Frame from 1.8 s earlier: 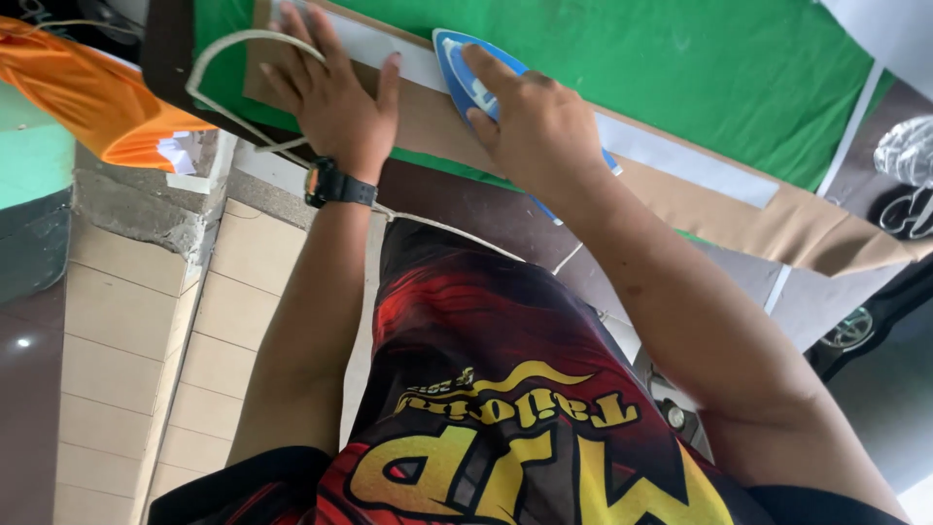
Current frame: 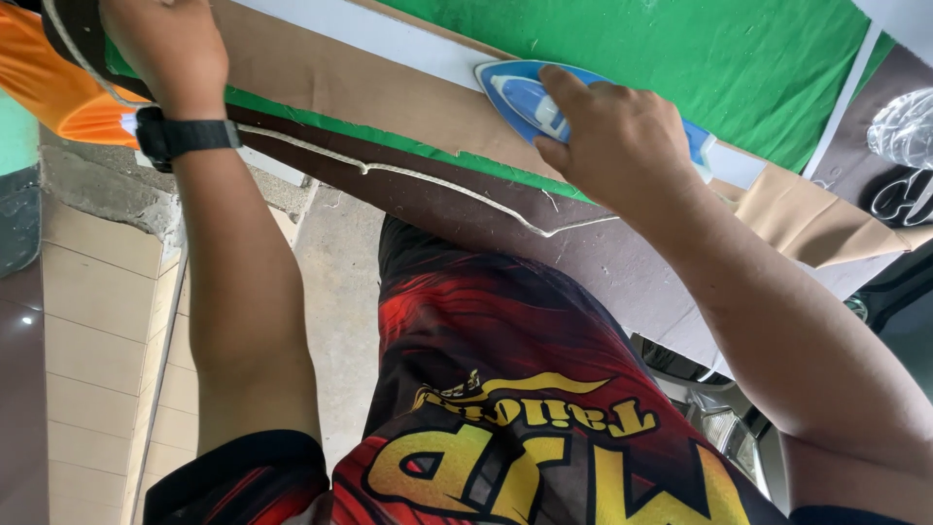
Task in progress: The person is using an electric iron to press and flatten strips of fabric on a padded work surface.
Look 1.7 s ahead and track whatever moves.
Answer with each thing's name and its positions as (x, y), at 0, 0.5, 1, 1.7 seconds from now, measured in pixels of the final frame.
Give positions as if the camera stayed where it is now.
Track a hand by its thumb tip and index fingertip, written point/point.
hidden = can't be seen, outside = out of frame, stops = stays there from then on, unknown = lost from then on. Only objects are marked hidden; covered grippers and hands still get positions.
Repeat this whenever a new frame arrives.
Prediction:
blue and white electric iron: (583, 120) (540, 97) (656, 150) (683, 154)
white power cord: (364, 168) hidden hidden (409, 165)
right hand: (541, 146)/(553, 80) (491, 126)/(501, 61) (612, 172)/(626, 107) (635, 169)/(654, 104)

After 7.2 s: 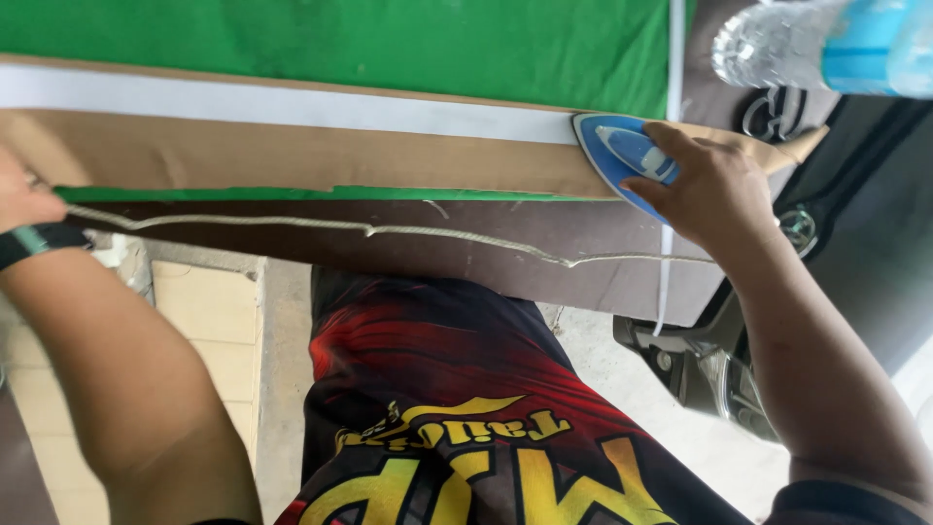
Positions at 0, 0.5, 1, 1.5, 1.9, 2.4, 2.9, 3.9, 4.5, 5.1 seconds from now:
blue and white electric iron: (653, 168) (486, 125) (280, 82) (219, 61) (186, 47) outside outside outside outside outside
white power cord: (370, 229) (362, 234) (231, 257) (220, 255) (190, 255) (228, 262) (125, 252) (153, 246) (74, 230) outside
left hand: outside (10, 103)/(30, 114) (29, 130)/(31, 166) (48, 126)/(64, 139) (44, 129)/(62, 139) outside outside outside outside outside
right hand: (632, 184)/(656, 126) (408, 169)/(410, 100) (123, 141)/(105, 63) (16, 108)/outside outside outside outside unknown

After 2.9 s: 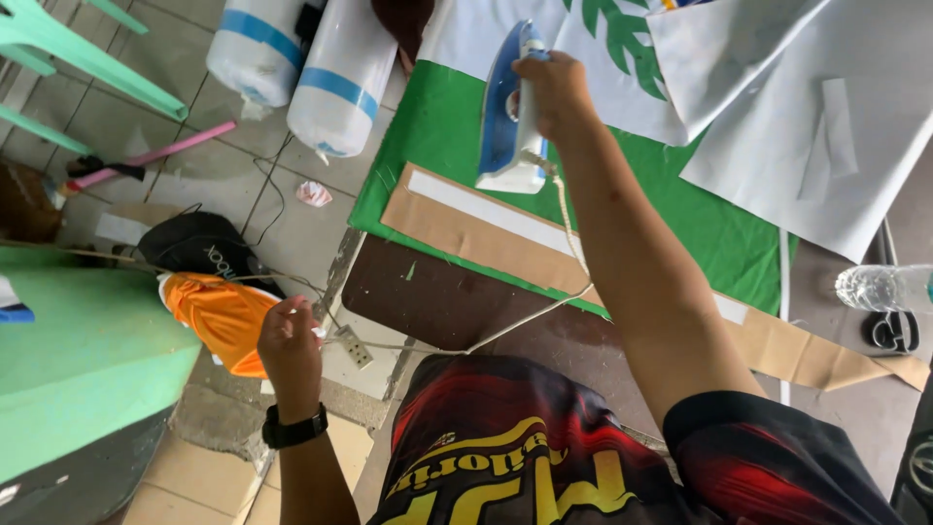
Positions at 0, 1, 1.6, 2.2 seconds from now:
blue and white electric iron: (513, 114) (461, 86) (404, 48) (352, 26)
white power cord: (466, 351) (451, 357) (404, 339) (310, 240)
left hand: (306, 307)/(307, 303) (312, 323)/(304, 320) (276, 327)/(265, 323) (282, 311)/(286, 314)
right hand: (514, 65)/(524, 65) (498, 31)/(494, 41) (483, 1)/outside (655, 256)/(676, 234)

